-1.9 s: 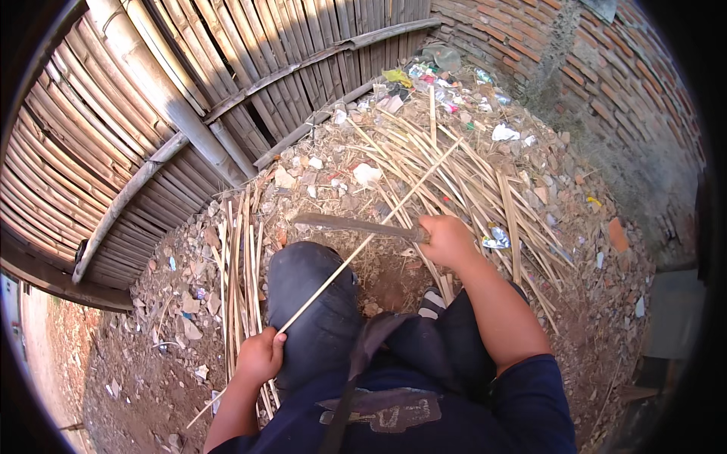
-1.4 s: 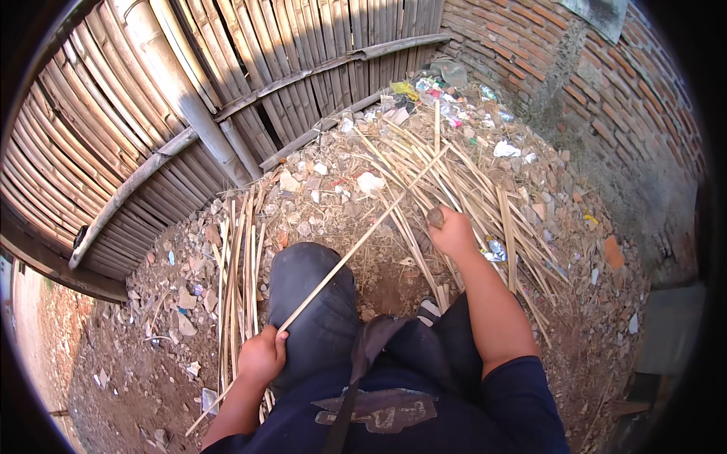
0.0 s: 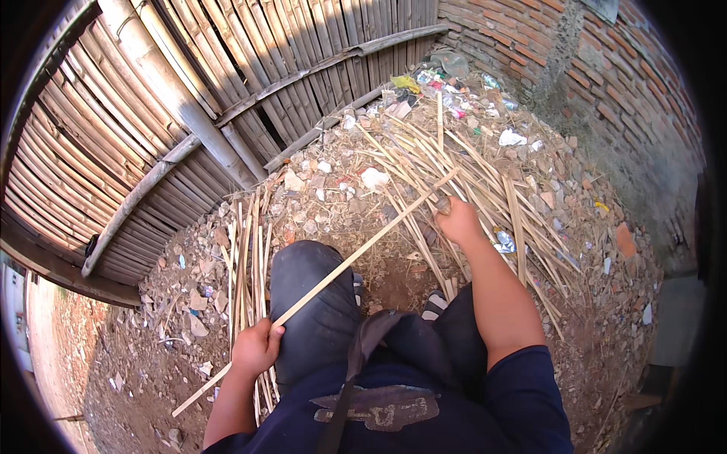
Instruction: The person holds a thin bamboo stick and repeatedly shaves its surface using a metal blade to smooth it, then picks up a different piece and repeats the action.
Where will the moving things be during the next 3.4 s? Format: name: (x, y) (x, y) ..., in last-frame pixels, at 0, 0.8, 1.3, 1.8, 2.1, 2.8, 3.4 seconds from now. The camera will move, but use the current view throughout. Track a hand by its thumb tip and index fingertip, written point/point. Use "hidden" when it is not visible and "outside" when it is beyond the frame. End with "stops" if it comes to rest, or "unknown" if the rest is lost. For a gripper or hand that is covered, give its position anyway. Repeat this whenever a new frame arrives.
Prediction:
thin bamboo stick: (329, 278) (330, 273) (342, 255) (333, 268) (334, 264) (337, 242) (331, 260)
machete with wooden handle: (418, 182) (358, 221) (356, 223) (345, 214) (372, 213) (412, 195) (355, 231)
right hand: (436, 213)/(444, 206) (415, 243)/(418, 230) (416, 239)/(419, 229) (400, 245)/(407, 232) (431, 240)/(439, 227) (463, 244)/(472, 231) (416, 251)/(419, 240)

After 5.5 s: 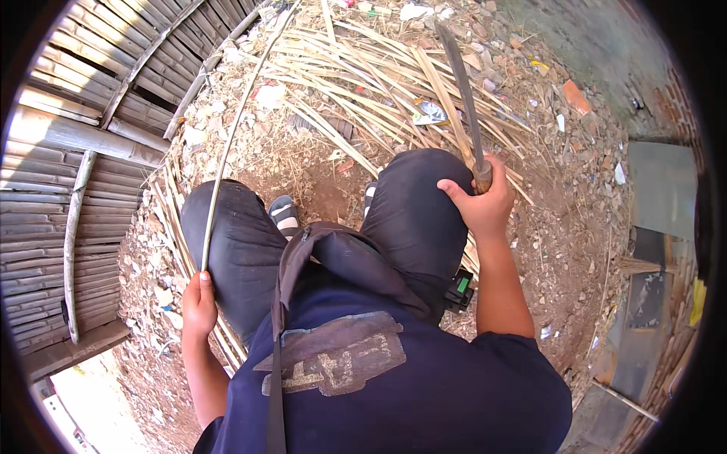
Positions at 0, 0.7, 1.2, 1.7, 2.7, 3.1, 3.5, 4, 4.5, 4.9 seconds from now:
thin bamboo stick: (223, 162) (224, 151) (229, 160) (231, 186) (235, 226) (233, 225) (234, 222) (232, 219) (233, 210) (239, 187)
machete with wooden handle: (467, 102) (433, 66) (227, 101) (239, 102) (266, 86) (262, 82) (285, 57) (240, 98) (250, 66) (240, 74)
left hand: (203, 272)/(211, 291) (203, 270)/(210, 291) (204, 274)/(211, 294) (208, 274)/(212, 292) (209, 311)/(217, 332) (206, 304)/(209, 319) (202, 299)/(203, 309) (204, 302)/(209, 312) (209, 290)/(210, 302) (223, 272)/(211, 286)
right hand: (439, 182)/(482, 162) (432, 121)/(451, 112) (290, 134)/(294, 117) (300, 137)/(303, 123) (321, 114)/(321, 107) (315, 120)/(317, 112) (326, 102)/(330, 95) (304, 126)/(309, 113) (278, 134)/(284, 126) (269, 145)/(271, 141)

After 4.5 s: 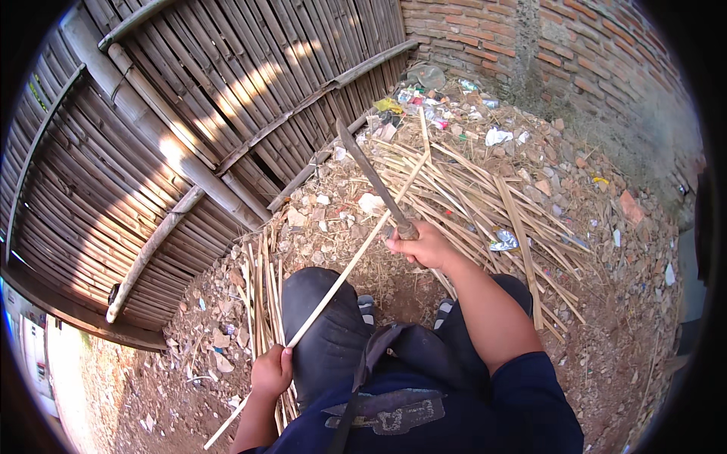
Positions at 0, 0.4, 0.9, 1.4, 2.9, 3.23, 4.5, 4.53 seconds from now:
thin bamboo stick: (331, 294) (344, 277) (351, 284) (356, 285) (357, 284) (355, 281) (358, 274) (357, 274)
machete with wooden handle: (375, 182) (368, 188) (403, 168) (363, 199) (345, 272) (347, 245) (375, 200) (368, 206)
left hand: (288, 350)/(282, 360) (308, 340)/(292, 347) (303, 356)/(286, 347) (301, 362)/(285, 372) (303, 353)/(292, 366) (303, 352)/(292, 365) stops
right hand: (389, 245)/(392, 238) (382, 253)/(382, 249) (398, 228)/(396, 225) (406, 235)/(414, 223) (399, 269)/(403, 261) (399, 261)/(404, 254) (412, 242)/(414, 234) (408, 248)/(409, 239)

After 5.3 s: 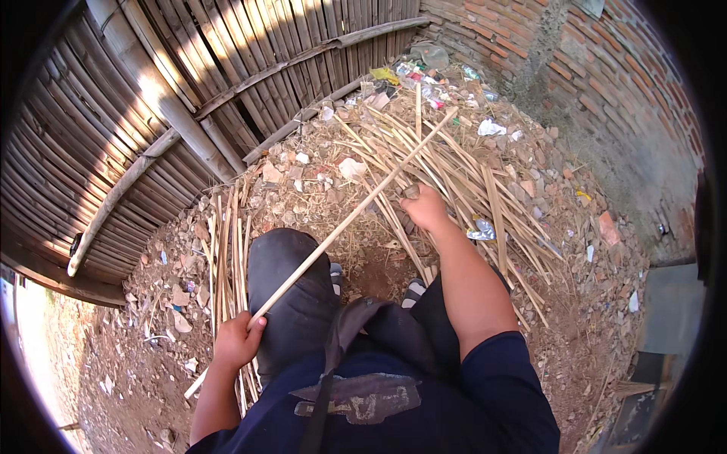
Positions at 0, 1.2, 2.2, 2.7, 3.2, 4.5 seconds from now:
thin bamboo stick: (321, 249) (322, 250) (326, 249) (320, 233) (321, 234) (302, 223)
machete with wooden handle: (383, 167) (308, 240) (340, 178) (303, 229) (297, 237) (322, 193)
left hand: (262, 319)/(248, 332) (263, 328)/(255, 341) (263, 324)/(252, 336) (262, 324)/(254, 335) (261, 325)/(252, 336) (242, 320)/(243, 333)
right hand: (400, 206)/(401, 200) (364, 252)/(368, 245) (382, 223)/(385, 215) (362, 252)/(362, 237) (365, 243)/(367, 232) (374, 227)/(376, 212)

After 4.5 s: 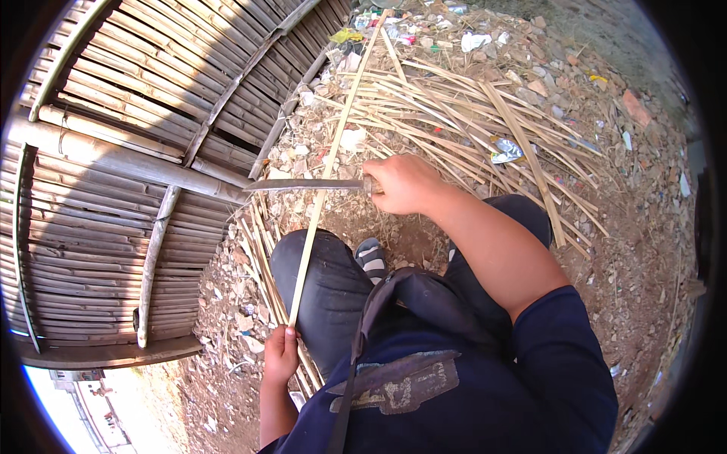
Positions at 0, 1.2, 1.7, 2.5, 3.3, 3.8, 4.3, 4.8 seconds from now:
thin bamboo stick: (316, 216) (323, 220) (334, 217) (345, 229) (346, 230) (350, 230) (341, 227) (353, 227)
machete with wooden handle: (312, 184) (315, 231) (321, 187) (316, 233) (323, 219) (348, 153) (319, 204) (357, 136)
left hand: (290, 328)/(296, 339) (300, 331)/(303, 344) (300, 333)/(295, 338) (307, 350)/(302, 360) (308, 343)/(306, 354) (306, 340)/(302, 348) stops
right hand: (379, 196)/(376, 179) (378, 219)/(370, 204) (382, 198)/(382, 179) (381, 223)/(379, 206) (387, 212)/(382, 199) (401, 179)/(397, 166) (387, 195)/(385, 183) (404, 169)/(405, 157)

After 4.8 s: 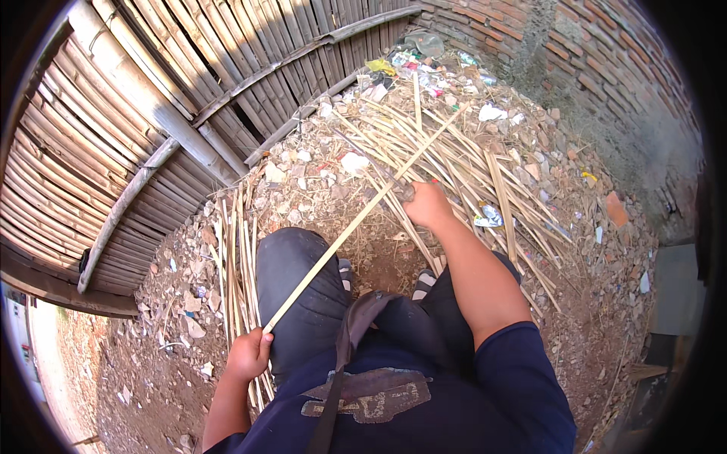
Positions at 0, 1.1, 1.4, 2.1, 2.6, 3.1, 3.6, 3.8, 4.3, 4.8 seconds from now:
thin bamboo stick: (341, 241) (285, 222) (293, 227) (234, 136) (560, 122) (497, 106) (336, 201) (322, 240) (339, 257) (317, 246)
machete with wooden handle: (373, 160) (410, 116) (318, 189) (384, 117) (576, 135) (577, 143) (538, 130) (490, 119) (437, 121) (357, 166)
left hand: (269, 334)/(262, 344) (204, 319)/(190, 319) (195, 291)/(171, 288) (158, 208)/(112, 185) (411, 217)/(402, 174) (384, 147)/(376, 143) (243, 309)/(243, 319) (247, 344)/(246, 353) (251, 349)/(246, 352) (274, 330)/(267, 335)
right hand: (405, 203)/(407, 193) (419, 172)/(427, 163) (370, 220)/(369, 202) (398, 187)/(403, 178) (501, 154)/(508, 151) (523, 141)/(521, 144) (489, 142)/(492, 150) (453, 148)/(455, 152) (406, 177)/(407, 172) (399, 205)/(409, 189)

